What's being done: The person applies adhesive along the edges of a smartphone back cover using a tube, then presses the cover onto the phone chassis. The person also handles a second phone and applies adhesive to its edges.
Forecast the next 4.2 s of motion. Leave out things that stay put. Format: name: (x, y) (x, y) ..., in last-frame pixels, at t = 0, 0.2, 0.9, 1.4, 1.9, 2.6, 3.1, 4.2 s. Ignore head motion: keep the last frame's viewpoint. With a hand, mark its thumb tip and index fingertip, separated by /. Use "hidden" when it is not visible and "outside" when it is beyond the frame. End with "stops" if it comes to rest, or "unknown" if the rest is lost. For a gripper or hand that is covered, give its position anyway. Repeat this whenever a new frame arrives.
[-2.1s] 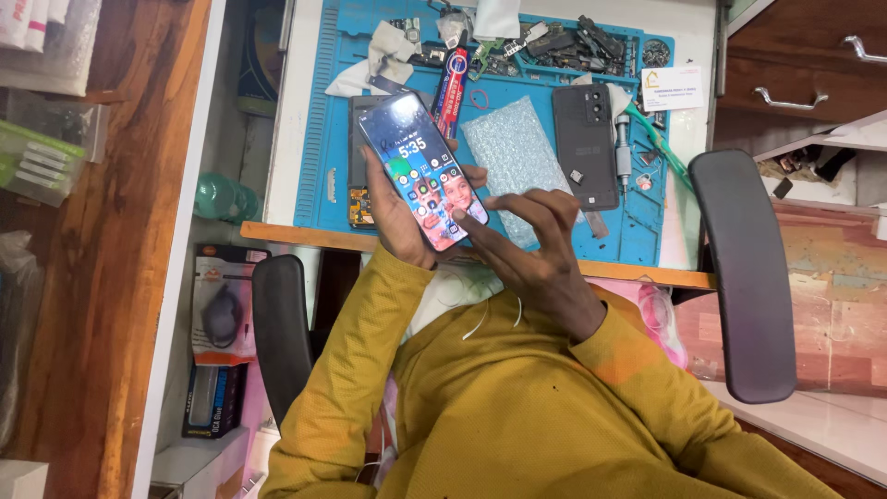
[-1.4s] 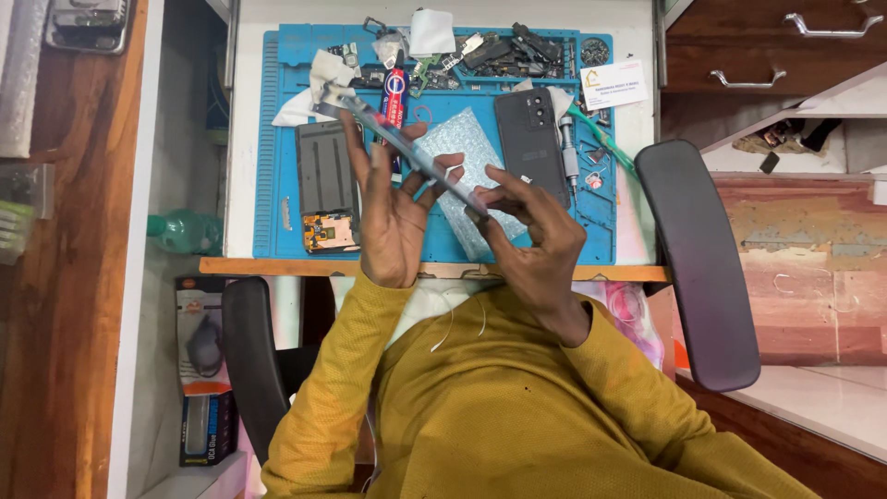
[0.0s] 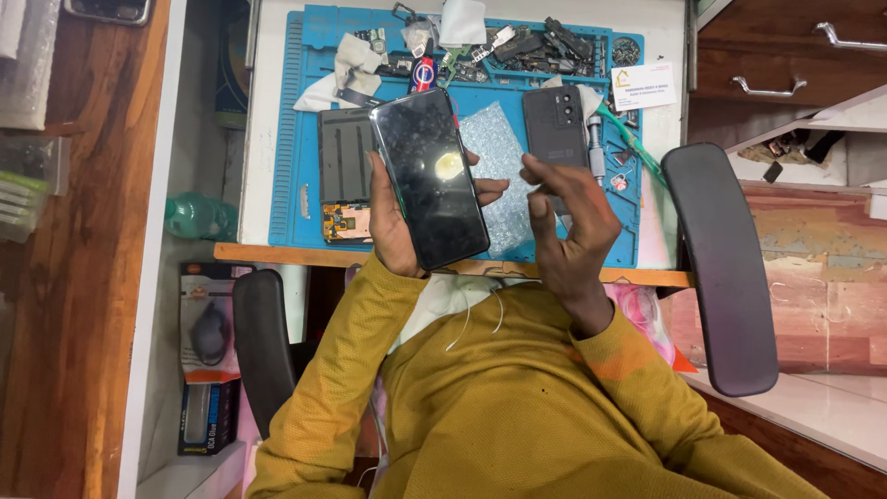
smartphone with open back: (430, 179) (428, 181) (424, 175) (485, 170) (491, 176) (479, 175) stops
black phone back cover: (557, 143) (557, 143) (557, 143) (557, 143) (556, 147) (580, 119) (362, 186) (329, 189)
black and red adhesive tube: (423, 76) (423, 76) (423, 76) (423, 76) (423, 76) (423, 76) (423, 76) (394, 137)
small black and silver chip: (557, 178) (557, 178) (544, 161) (521, 132) (498, 102) stops
left hand: (367, 159)/(455, 140) (368, 157)/(447, 124) (396, 156)/(401, 119) (498, 170)/(407, 107) (502, 200)/(422, 99) (461, 187)/(450, 149) (338, 163)/(381, 112) (318, 140)/(376, 123)
right hand: (529, 192)/(529, 158) (556, 159)/(572, 132) (545, 162)/(554, 150) (533, 93)/(529, 76) (543, 177)/(592, 124) (630, 118)/(681, 68) (423, 171)/(414, 138) (443, 99)/(413, 55)

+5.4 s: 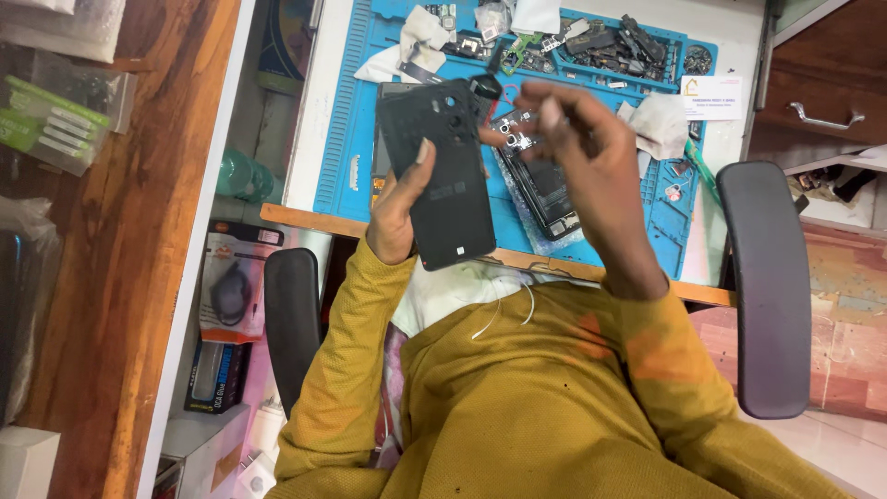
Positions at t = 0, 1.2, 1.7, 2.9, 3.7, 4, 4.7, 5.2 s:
black phone back cover: (438, 175) (449, 169) (446, 188) (496, 203) (496, 206) stops
black and red adhesive tube: (486, 94) (476, 65) (593, 95) (579, 191) (565, 218) (569, 217) stops
left hand: (420, 134)/(488, 132) (414, 132)/(476, 85) (406, 152)/(417, 70) (406, 174)/(480, 101) (411, 177)/(488, 105) (415, 181)/(490, 106) stops
right hand: (546, 113)/(530, 95) (491, 179)/(476, 154) (657, 136)/(625, 113) (612, 204)/(577, 159) (586, 229)/(560, 184) (590, 236)/(560, 187) stops

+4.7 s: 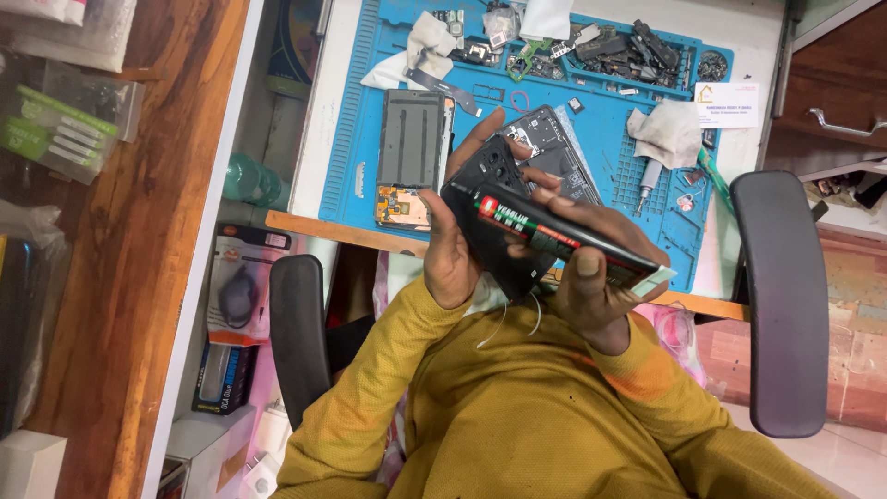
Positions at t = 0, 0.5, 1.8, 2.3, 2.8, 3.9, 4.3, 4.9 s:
black phone back cover: (500, 219) (501, 221) (498, 226) (497, 228) (496, 229) (500, 230) (502, 232) (501, 251)
black and red adhesive tube: (565, 238) (566, 239) (579, 230) (595, 224) (599, 223) (575, 242) (574, 245) (573, 252)
left hand: (412, 198)/(492, 121) (414, 198)/(493, 123) (410, 201)/(495, 130) (411, 204)/(494, 125) (412, 202)/(494, 130) (414, 200)/(498, 120) (414, 202)/(504, 132) (412, 202)/(509, 127)
right hand: (586, 252)/(563, 199) (587, 251)/(562, 204) (604, 242)/(581, 193) (612, 237)/(592, 191) (617, 236)/(597, 189) (593, 255)/(574, 206) (589, 260)/(569, 209) (588, 262)/(568, 213)

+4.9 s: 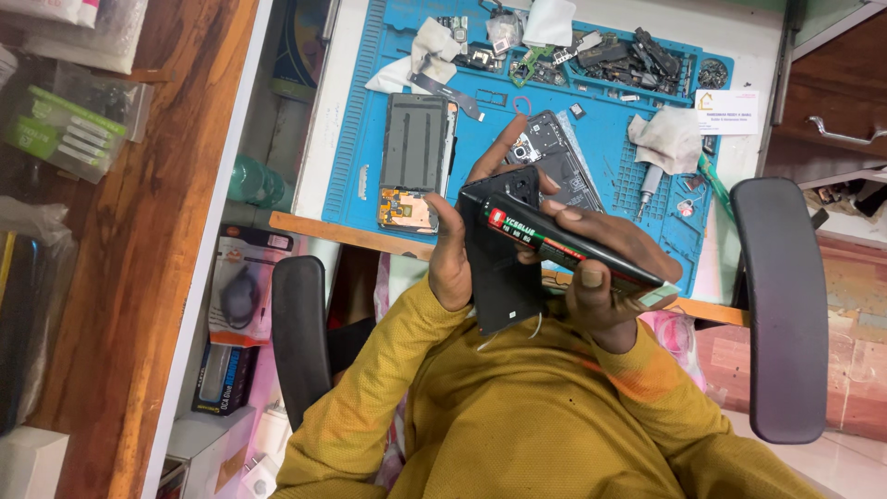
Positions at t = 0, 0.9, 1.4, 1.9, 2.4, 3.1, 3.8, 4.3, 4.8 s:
black and red adhesive tube: (574, 251) (581, 240) (587, 238) (587, 242) (590, 237) (585, 243) stops
left hand: (412, 201)/(510, 126) (415, 185)/(527, 131) (415, 184)/(532, 135) (419, 183)/(533, 136) (416, 180)/(531, 142) (416, 181)/(530, 133) (415, 178)/(526, 132) stops
right hand: (589, 261)/(568, 212) (592, 245)/(579, 206) (595, 241)/(582, 201) (598, 241)/(585, 203) (599, 242)/(583, 201) (595, 243)/(581, 203) (595, 245)/(576, 204) (588, 245)/(573, 208) (588, 247)/(572, 210)

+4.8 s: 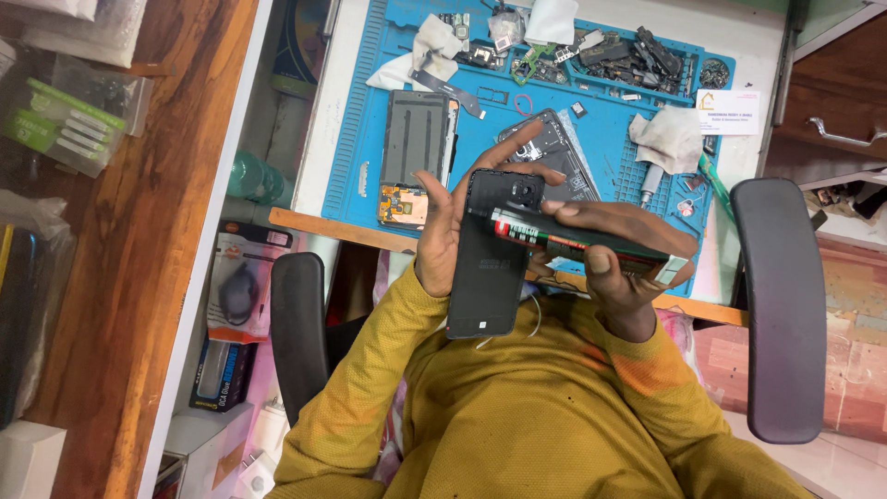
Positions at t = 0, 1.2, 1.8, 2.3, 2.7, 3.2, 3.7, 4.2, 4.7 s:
black phone back cover: (492, 254) (490, 253) (489, 251) (486, 251) (487, 251) (484, 250) (481, 248) stops
black and red adhesive tube: (581, 244) (577, 246) (570, 256) (569, 249) (567, 257) (562, 256) (556, 255) (553, 259) (546, 262)
left hand: (412, 174)/(527, 136) (406, 172)/(522, 135) (407, 168)/(523, 130) (404, 166)/(521, 127) (405, 163)/(523, 133) (403, 165)/(518, 126) (396, 159)/(514, 130) (393, 156)/(512, 129) (389, 156)/(507, 125)
right hand: (590, 247)/(574, 209) (582, 250)/(569, 210) (575, 249)/(562, 219) (572, 247)/(559, 215) (568, 250)/(557, 221) (562, 251)/(550, 220) (556, 250)/(547, 220) (550, 246)/(541, 219) (541, 255)/(532, 227)

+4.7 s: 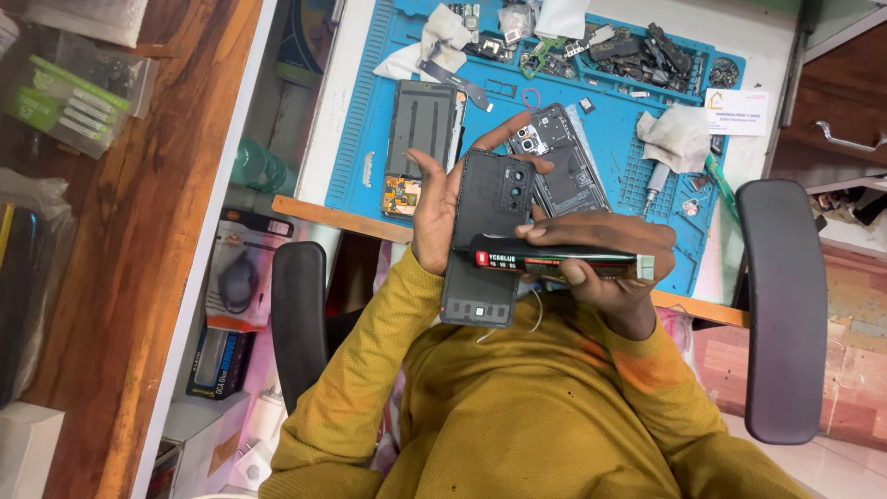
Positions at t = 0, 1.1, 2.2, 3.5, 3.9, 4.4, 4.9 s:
black phone back cover: (486, 238) (483, 234) (485, 232) (480, 228) (479, 226) stops
black and red adhesive tube: (559, 259) (555, 253) (556, 265) (551, 261) (550, 265) (549, 270) (548, 276)
left hand: (402, 147)/(521, 119) (401, 145)/(511, 117) (402, 144)/(516, 117) (396, 142)/(501, 119) (396, 143)/(501, 114) stops
right hand: (555, 251)/(545, 223) (550, 247)/(542, 221) (555, 259)/(538, 230) (551, 253)/(535, 230) (551, 260)/(534, 236) (551, 259)/(531, 238) (552, 266)/(529, 244)

